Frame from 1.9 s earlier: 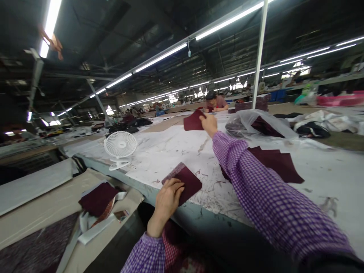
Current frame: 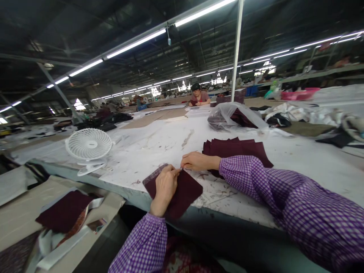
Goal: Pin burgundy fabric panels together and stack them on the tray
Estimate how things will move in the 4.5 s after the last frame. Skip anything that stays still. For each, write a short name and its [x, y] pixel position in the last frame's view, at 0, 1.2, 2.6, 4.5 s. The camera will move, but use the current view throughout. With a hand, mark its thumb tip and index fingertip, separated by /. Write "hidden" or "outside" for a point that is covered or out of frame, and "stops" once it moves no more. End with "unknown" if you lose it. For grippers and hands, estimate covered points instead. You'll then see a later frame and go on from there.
burgundy fabric piece: [183, 193] [179, 194] [171, 198] [228, 154]
burgundy fabric piece: [154, 180] [154, 180] [154, 180] [163, 175]
left hand: [178, 173]/[182, 172] [165, 181]/[171, 181] [159, 183]/[163, 184] [160, 191]/[165, 188]
right hand: [185, 166]/[182, 169] [187, 171]/[182, 174] [182, 172]/[167, 179] unknown

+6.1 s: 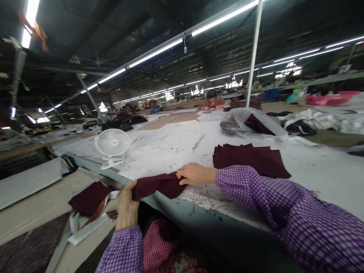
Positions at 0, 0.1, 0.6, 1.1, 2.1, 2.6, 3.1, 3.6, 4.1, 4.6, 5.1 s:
burgundy fabric piece: [171, 186] [170, 185] [171, 186] [175, 147] [183, 148] [177, 172] [185, 175] [190, 177] [177, 150] [176, 199] [176, 196]
burgundy fabric piece: [146, 187] [145, 186] [152, 179] [173, 170] [169, 190] [159, 202] [169, 167] [168, 175] [177, 173] [169, 169] [169, 169]
left hand: [138, 180]/[135, 180] [138, 178]/[134, 180] [156, 170]/[153, 168] [176, 188]/[179, 180] [159, 161]/[160, 164] [148, 164]/[147, 172] [154, 151]/[157, 156] [150, 159]/[151, 155] [155, 169]/[167, 171] [166, 190]/[160, 177] [156, 171]/[162, 173]
right hand: [180, 184]/[180, 180] [180, 184]/[180, 180] [161, 176]/[156, 166] [173, 138]/[175, 141] [186, 137]/[178, 126] [168, 149]/[172, 148] unknown

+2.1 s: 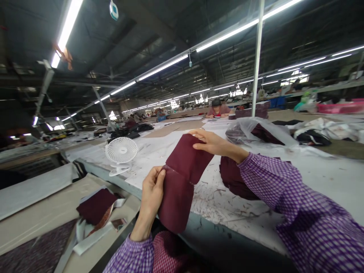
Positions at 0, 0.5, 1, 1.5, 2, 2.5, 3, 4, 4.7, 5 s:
burgundy fabric piece: [190, 158] [184, 182] [192, 186] [197, 187] [184, 160] [183, 211] [183, 208] [196, 207] stops
burgundy fabric piece: [176, 201] [166, 214] [176, 177] [174, 185] [183, 184] [176, 180] stops
left hand: [167, 170]/[167, 174] [156, 173]/[155, 182] [161, 160]/[164, 165] [157, 168]/[158, 164] [162, 178]/[174, 181] [173, 201]/[166, 187] [163, 180]/[169, 182] [191, 185]/[195, 182] stops
right hand: [193, 147]/[185, 136] [176, 159]/[180, 158] unknown

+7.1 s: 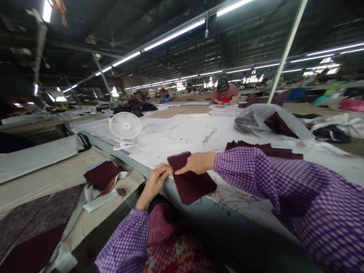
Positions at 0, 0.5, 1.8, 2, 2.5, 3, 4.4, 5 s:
burgundy fabric piece: [194, 186] [205, 186] [266, 155] stops
burgundy fabric piece: [179, 161] [182, 160] [195, 194] [193, 194] [194, 183] stops
left hand: [172, 170]/[175, 172] [178, 170]/[179, 165] [193, 169]/[189, 166] [190, 169]/[192, 166] [191, 167]/[194, 165] [191, 167]/[194, 164] [178, 169]/[183, 171] [176, 170]/[178, 170]
right hand: [192, 167]/[176, 173] [195, 170]/[195, 169] [204, 193]/[196, 187] [204, 192]/[196, 188] [203, 161]/[197, 163] [203, 163]/[199, 164] [205, 169]/[197, 171] [196, 168]/[184, 171]

